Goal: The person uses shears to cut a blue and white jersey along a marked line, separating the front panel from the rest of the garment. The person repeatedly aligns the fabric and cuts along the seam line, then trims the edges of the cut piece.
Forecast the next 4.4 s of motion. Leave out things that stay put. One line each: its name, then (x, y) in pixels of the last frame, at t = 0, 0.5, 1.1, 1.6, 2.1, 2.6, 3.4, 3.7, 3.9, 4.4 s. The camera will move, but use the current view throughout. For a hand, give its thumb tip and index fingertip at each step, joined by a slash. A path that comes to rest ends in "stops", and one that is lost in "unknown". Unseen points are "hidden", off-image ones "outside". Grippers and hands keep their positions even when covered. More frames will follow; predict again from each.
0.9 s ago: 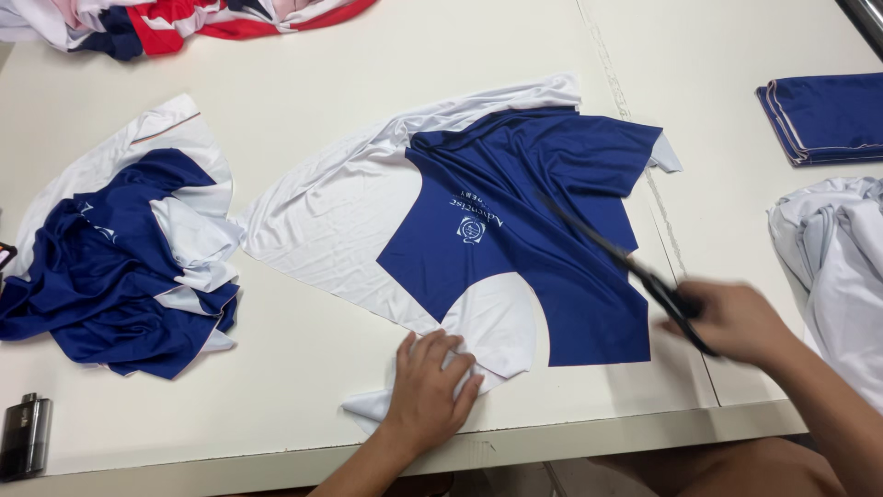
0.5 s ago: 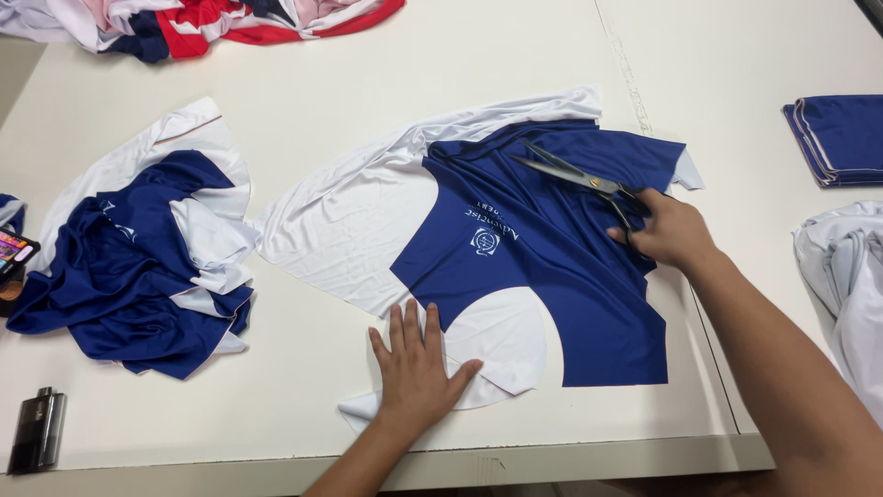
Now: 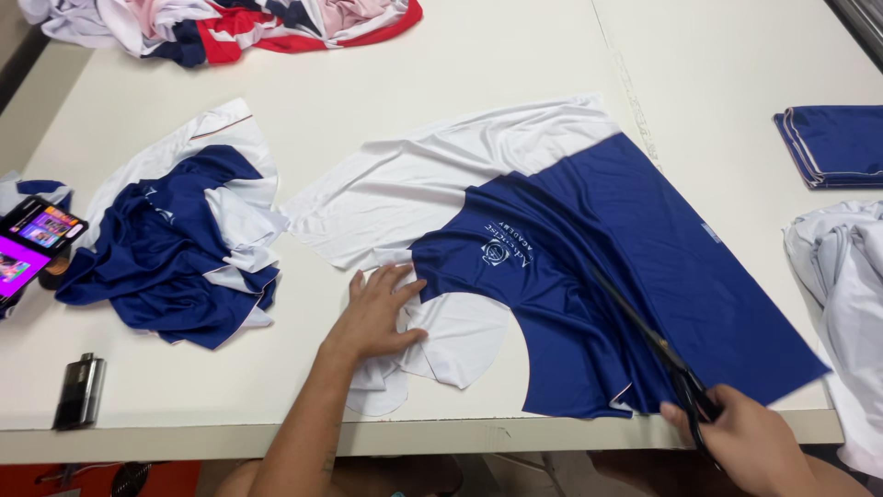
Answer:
black-handled tailor shears: (668, 351) (601, 180) (712, 244) (611, 338) (633, 352) (586, 439) (564, 439) (565, 437) (568, 434) (572, 420)
blue jersey panel on white fabric sheet: (541, 262) (531, 256) (585, 277) (607, 284) (599, 297) (594, 290) stops
left hand: (420, 337)/(419, 283) (414, 298)/(379, 256) (469, 362)/(469, 323) (457, 383)/(463, 359) (457, 377)/(457, 372) (450, 363)/(439, 318) (443, 393)/(433, 373) (443, 398)/(430, 373) stops
right hand: (665, 405)/(711, 416) (607, 232)/(641, 207) (697, 289)/(750, 286) (647, 400)/(659, 367) (634, 424)/(649, 409) outside (602, 482)/outside (597, 482)/(607, 496) (598, 485)/(612, 496) (608, 479)/(631, 483)

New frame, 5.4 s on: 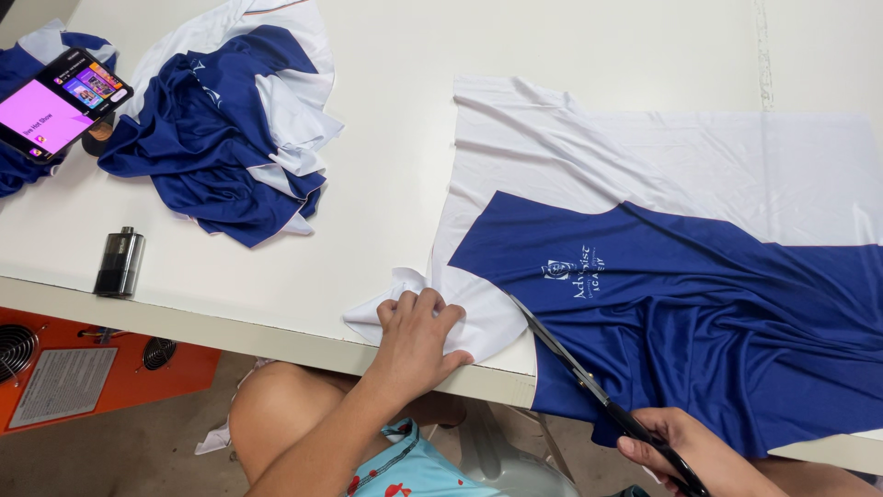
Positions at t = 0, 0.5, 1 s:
black-handled tailor shears: (590, 387) (601, 382) (586, 356)
left hand: (469, 361)/(460, 317) (467, 341)/(460, 319) (469, 353)/(441, 297)
right hand: (617, 445)/(640, 460) (628, 439)/(657, 453) (620, 404)/(642, 415)

